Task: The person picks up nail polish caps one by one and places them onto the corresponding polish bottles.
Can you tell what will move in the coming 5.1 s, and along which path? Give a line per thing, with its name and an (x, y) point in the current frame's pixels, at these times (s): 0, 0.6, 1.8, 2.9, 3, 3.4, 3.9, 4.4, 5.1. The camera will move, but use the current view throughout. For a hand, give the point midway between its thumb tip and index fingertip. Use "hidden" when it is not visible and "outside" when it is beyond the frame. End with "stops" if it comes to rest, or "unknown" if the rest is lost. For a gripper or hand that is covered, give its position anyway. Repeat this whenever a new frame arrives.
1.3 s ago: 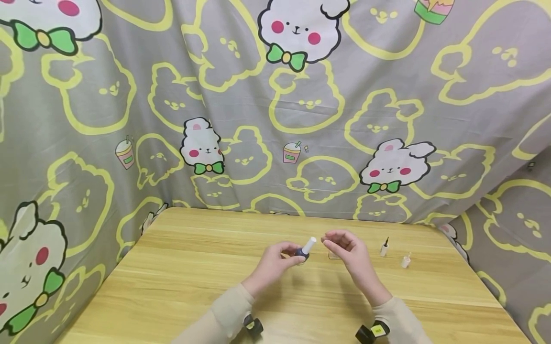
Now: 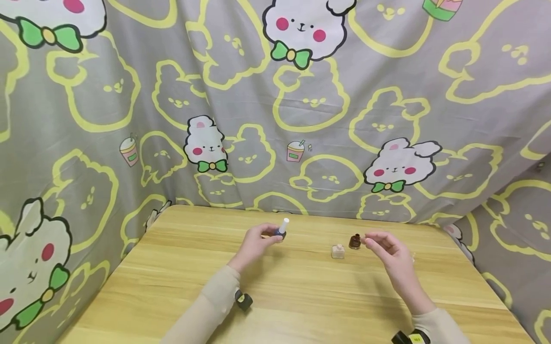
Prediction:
blue nail polish bottle with white cap: (282, 230) (272, 226) stops
left hand: (282, 234) (273, 232) (269, 230) (270, 232) (270, 232) (268, 228) (262, 230) (272, 235) (305, 235)
right hand: (369, 241) (384, 256) (412, 258) (437, 255) (434, 255) (427, 256) (418, 256) (413, 260) (411, 260)

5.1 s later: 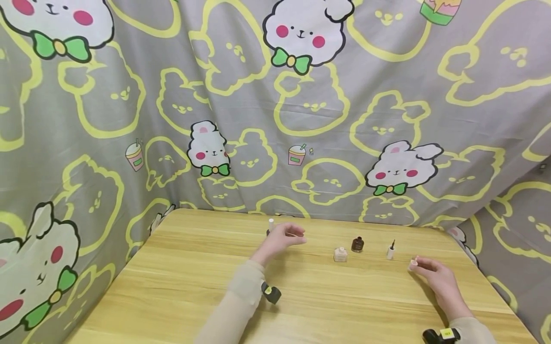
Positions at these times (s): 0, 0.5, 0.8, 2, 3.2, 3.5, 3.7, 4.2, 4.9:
pale pink nail polish bottle: (340, 255) (340, 255) (340, 255) (340, 255) (341, 254) (341, 254) (340, 254) (340, 254) (333, 244)
white polish cap with pale brush: (413, 265) (412, 264) (413, 264) (410, 258) (392, 257) (387, 258) (383, 258) (373, 256) (361, 241)
left hand: (306, 237) (322, 240) (326, 239) (341, 246) (344, 257) (343, 257) (342, 258) (342, 256) (336, 244)
right hand: (413, 263) (412, 262) (412, 261) (412, 259) (392, 259) (387, 259) (383, 260) (372, 258) (362, 241)

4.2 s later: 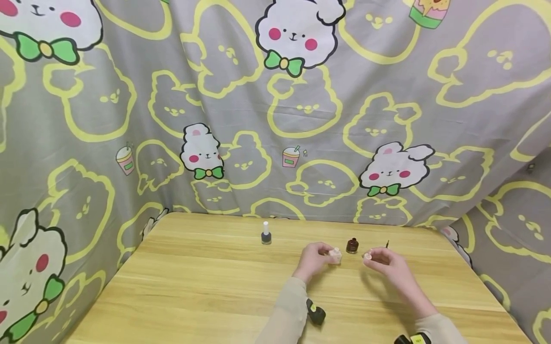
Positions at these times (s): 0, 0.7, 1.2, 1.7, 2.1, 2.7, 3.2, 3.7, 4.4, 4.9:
pale pink nail polish bottle: (335, 255) (328, 246) (327, 243) (327, 242) (326, 244) (328, 246) (328, 248) (328, 249) (331, 252) (331, 253)
white polish cap with pale brush: (368, 257) (356, 242) (357, 237) (356, 237) (356, 240) (353, 242) (351, 243) (349, 245) (343, 248) (342, 249)
left hand: (337, 258) (331, 246) (330, 241) (330, 241) (330, 243) (332, 246) (332, 248) (333, 250) (337, 253) (338, 255)
right hand: (367, 258) (357, 242) (357, 236) (356, 238) (355, 241) (351, 244) (349, 246) (348, 247) (344, 251) (343, 253)

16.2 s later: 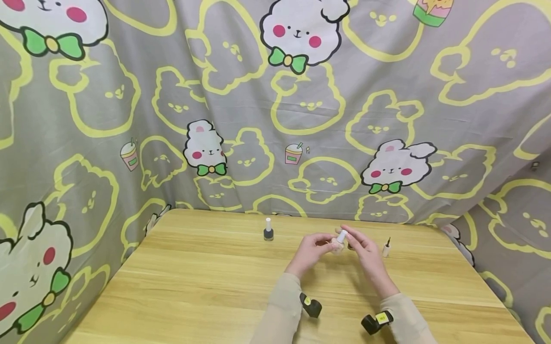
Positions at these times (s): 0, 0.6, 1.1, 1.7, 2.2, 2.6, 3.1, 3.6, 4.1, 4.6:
pale pink nail polish bottle: (337, 246) (339, 248) (342, 249) (341, 249) (341, 249) (340, 250) (340, 248) (331, 243) (317, 241) (309, 240)
white polish cap with pale brush: (343, 236) (345, 240) (348, 242) (346, 238) (345, 239) (346, 241) (345, 240) (337, 235) (323, 233) (311, 230)
left hand: (340, 243) (342, 247) (345, 250) (344, 244) (342, 245) (343, 246) (342, 247) (334, 242) (320, 240) (310, 237)
right hand: (347, 231) (346, 237) (350, 240) (350, 231) (348, 234) (348, 235) (348, 235) (349, 234) (359, 229) (380, 223)

